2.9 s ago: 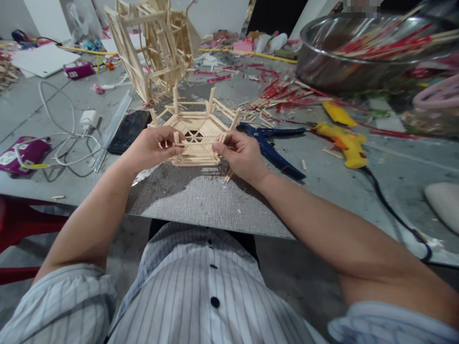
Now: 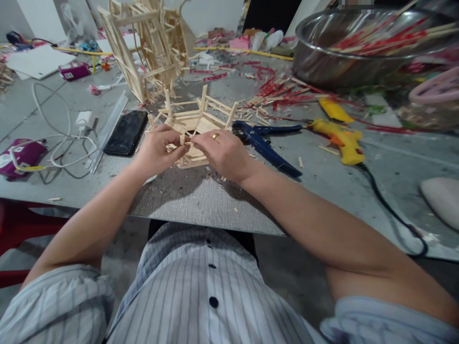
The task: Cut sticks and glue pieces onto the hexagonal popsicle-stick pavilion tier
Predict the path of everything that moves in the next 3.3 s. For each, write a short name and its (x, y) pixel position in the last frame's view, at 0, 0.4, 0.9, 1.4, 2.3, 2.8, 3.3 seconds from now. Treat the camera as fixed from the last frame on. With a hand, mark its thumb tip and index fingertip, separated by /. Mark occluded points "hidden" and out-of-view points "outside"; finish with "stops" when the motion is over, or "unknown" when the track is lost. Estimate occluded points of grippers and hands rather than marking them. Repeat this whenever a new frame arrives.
thin wooden stick: (189, 140) (189, 139) (199, 141) stops
right hand: (196, 146)/(187, 143) (199, 145)/(189, 142) (209, 144)/(215, 140) (209, 141)/(217, 142) (209, 144)/(217, 143) (209, 143)/(218, 144) (214, 143)/(220, 131)

